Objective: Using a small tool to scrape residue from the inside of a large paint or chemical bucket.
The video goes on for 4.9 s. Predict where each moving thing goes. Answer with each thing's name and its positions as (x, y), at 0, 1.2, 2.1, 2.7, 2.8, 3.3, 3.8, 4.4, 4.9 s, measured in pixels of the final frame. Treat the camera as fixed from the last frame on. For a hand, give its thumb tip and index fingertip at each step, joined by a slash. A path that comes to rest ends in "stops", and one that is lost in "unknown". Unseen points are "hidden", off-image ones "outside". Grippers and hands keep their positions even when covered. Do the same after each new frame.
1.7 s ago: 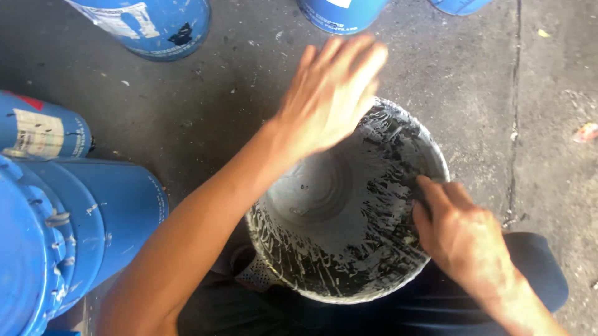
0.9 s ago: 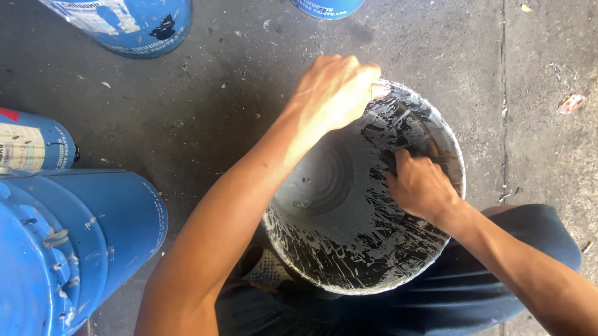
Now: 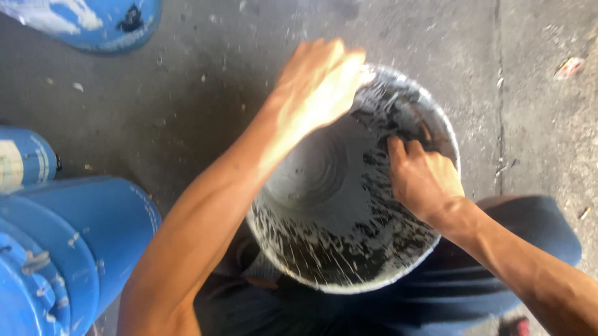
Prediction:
open paint-stained blue metal bucket: (348, 179) (344, 198) (351, 197) (356, 197) (350, 200) (353, 198) (359, 193) (375, 202) (375, 202)
small dark-handled scraper tool: (385, 146) hidden hidden hidden hidden hidden hidden (423, 201) (427, 199)
left hand: (369, 79)/(349, 82) (347, 95)/(345, 91) (358, 94)/(343, 76) (355, 99)/(337, 90) (346, 100)/(337, 85) (336, 87)/(338, 78) (364, 93)/(348, 70) (352, 124)/(333, 153) (345, 135)/(336, 144)
right hand: (402, 164)/(401, 143) (380, 150)/(363, 134) (380, 149)/(369, 140) (375, 166)/(355, 144) (392, 163)/(377, 139) (392, 157)/(381, 145) (378, 176)/(364, 153) (446, 219)/(426, 189) (451, 219)/(431, 191)

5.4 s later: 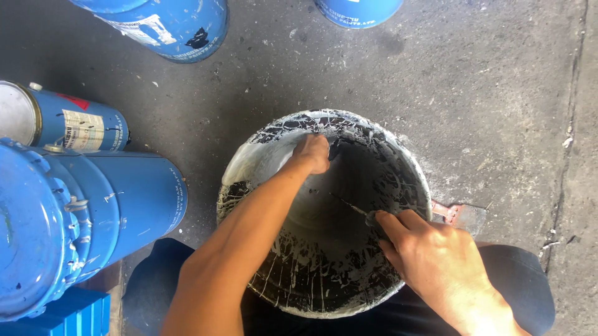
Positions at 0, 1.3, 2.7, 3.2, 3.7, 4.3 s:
open paint-stained blue metal bucket: (323, 213) (238, 183) (263, 156) stops
small dark-handled scraper tool: (370, 217) (380, 215) (339, 259) hidden hidden hidden
left hand: (322, 162)/(322, 154) (196, 113)/(205, 70) (322, 185)/(346, 175) (314, 193)/(356, 172) (310, 197)/(352, 174) (307, 202)/(350, 188)
right hand: (385, 244)/(381, 213) (392, 250)/(398, 210) (336, 261)/(333, 248) (357, 266)/(345, 250) (361, 266)/(356, 257) (344, 262)/(340, 249)

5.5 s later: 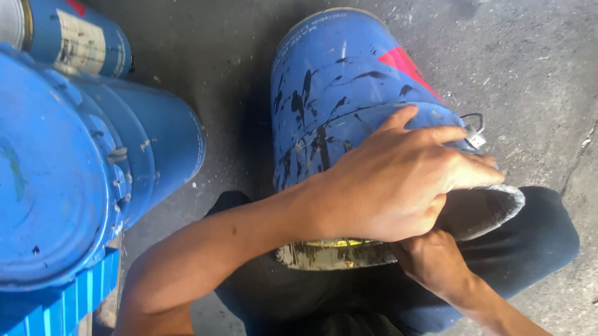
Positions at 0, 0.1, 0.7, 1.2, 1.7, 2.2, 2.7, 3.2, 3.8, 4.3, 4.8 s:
open paint-stained blue metal bucket: (370, 135) (373, 134) (377, 139) (375, 135) (376, 129) (369, 136) (377, 138) (373, 141) (370, 139) (377, 146) (374, 142)
left hand: (431, 187)/(495, 175) (434, 190)/(499, 178) (429, 197)/(492, 191) (438, 190)/(499, 187) (441, 189)/(505, 190) (426, 197)/(490, 197) (423, 202)/(493, 195) (415, 200)/(474, 193) (437, 192)/(498, 189) (433, 208)/(495, 196) (442, 197)/(501, 185)
right hand: (395, 243)/(398, 240) (390, 243)/(392, 240) (370, 226)/(369, 215) (380, 240)/(377, 232) (378, 252)/(374, 241) (353, 222)/(347, 207) (354, 195)/(334, 183) (347, 203)/(333, 186) (342, 234)/(337, 217) (359, 223)/(358, 200) (370, 212)/(369, 197)

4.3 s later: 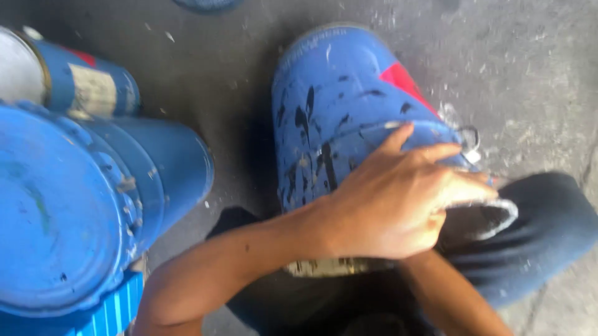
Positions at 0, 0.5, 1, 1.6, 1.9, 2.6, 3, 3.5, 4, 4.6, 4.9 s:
open paint-stained blue metal bucket: (370, 149) (367, 145) (368, 148) (371, 158) (360, 143) (370, 144) (369, 134) (374, 141) (377, 130) (375, 157) (370, 136)
left hand: (432, 205)/(491, 187) (439, 193)/(497, 176) (421, 195)/(489, 179) (417, 188)/(475, 175) (424, 179)/(479, 161) (444, 188)/(499, 162) (436, 172)/(497, 155) (426, 169)/(486, 147) (440, 168)/(503, 145) (419, 170)/(482, 150) (420, 173)/(483, 153)
right hand: (364, 224)/(360, 201) (374, 210)/(372, 196) (376, 179)/(356, 181) (417, 174)/(426, 162) (366, 208)/(361, 185) (382, 199)/(385, 181) (365, 213)/(366, 190) (347, 192)/(347, 174) (367, 199)/(366, 185) (376, 197)/(374, 181) (377, 207)/(376, 189)

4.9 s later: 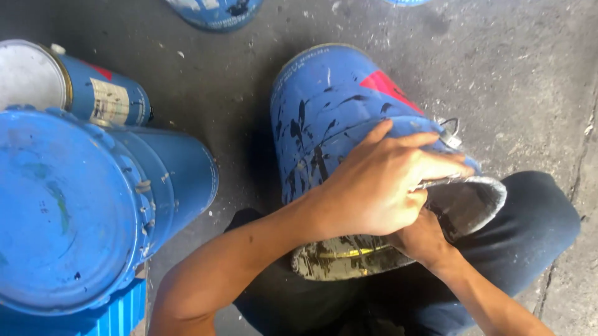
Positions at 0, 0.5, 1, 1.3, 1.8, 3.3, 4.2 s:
left hand: (411, 192)/(468, 175) (410, 195)/(469, 180) (403, 197)/(462, 184) (411, 178)/(460, 167) (413, 175)/(462, 163) (405, 180)/(458, 164) (399, 173)/(448, 159)
right hand: (383, 226)/(381, 208) (377, 191)/(364, 176) (390, 171)/(396, 139) (379, 164)/(364, 155) (369, 172)/(345, 167) (411, 151)/(423, 127) (417, 169)/(438, 154)

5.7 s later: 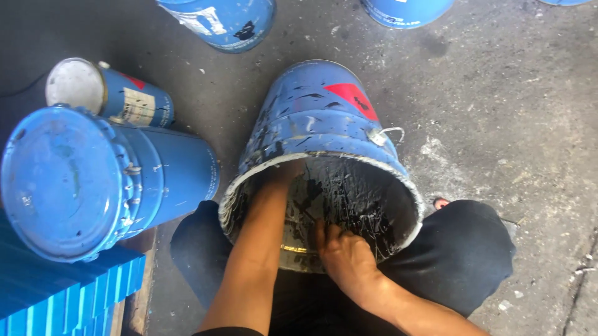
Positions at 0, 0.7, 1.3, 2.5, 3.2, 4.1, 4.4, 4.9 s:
open paint-stained blue metal bucket: (320, 168) (328, 167) (329, 165) (336, 157) (331, 158) (330, 157) (334, 155) (322, 151)
left hand: (305, 152)/(299, 128) (296, 171)/(287, 144) (287, 203)/(279, 173) (314, 192)/(302, 175) (308, 141)/(305, 139) (307, 174)/(301, 164) (302, 162)/(301, 154) (313, 157)/(302, 149)
right hand: (337, 245)/(324, 219) (343, 246)/(323, 219) (339, 246)/(322, 220) (342, 241)/(320, 215) (338, 243)/(318, 216) (335, 243)/(316, 216) (336, 242)/(316, 215) (326, 240)/(312, 204)

